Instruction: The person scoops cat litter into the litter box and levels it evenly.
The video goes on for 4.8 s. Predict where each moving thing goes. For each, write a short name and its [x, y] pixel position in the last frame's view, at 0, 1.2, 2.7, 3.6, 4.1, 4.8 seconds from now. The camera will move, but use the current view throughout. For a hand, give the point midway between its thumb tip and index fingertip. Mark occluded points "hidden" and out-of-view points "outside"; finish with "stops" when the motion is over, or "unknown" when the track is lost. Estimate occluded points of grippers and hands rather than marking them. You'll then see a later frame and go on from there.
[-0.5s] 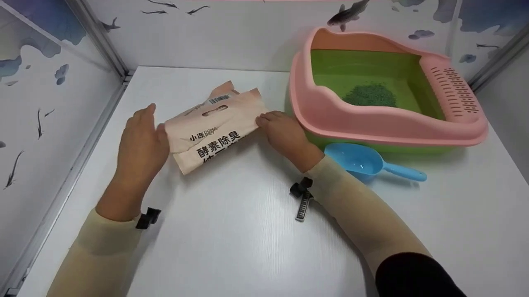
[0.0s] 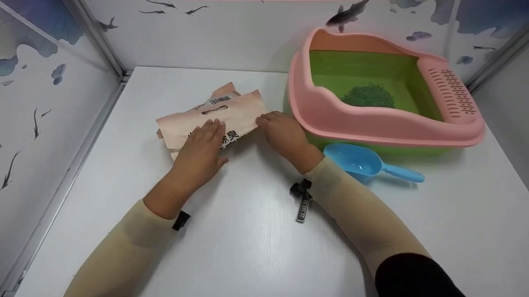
pink cat litter bag: [213, 125] [221, 119] [224, 117] stops
black and white sealing clip: [305, 200] [305, 200] [303, 192] [297, 192] [288, 187] [260, 137]
left hand: [230, 144] [214, 146] stops
right hand: [266, 126] [262, 128] [311, 197] [305, 199] [292, 186] [263, 144]

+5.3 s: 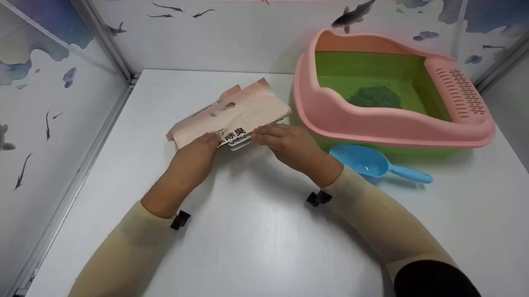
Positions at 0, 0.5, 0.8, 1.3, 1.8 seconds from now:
black and white sealing clip: [256, 136] [252, 132] [250, 133] [248, 137] [248, 143]
left hand: [223, 144] [226, 145] [226, 146] [226, 148] [229, 161]

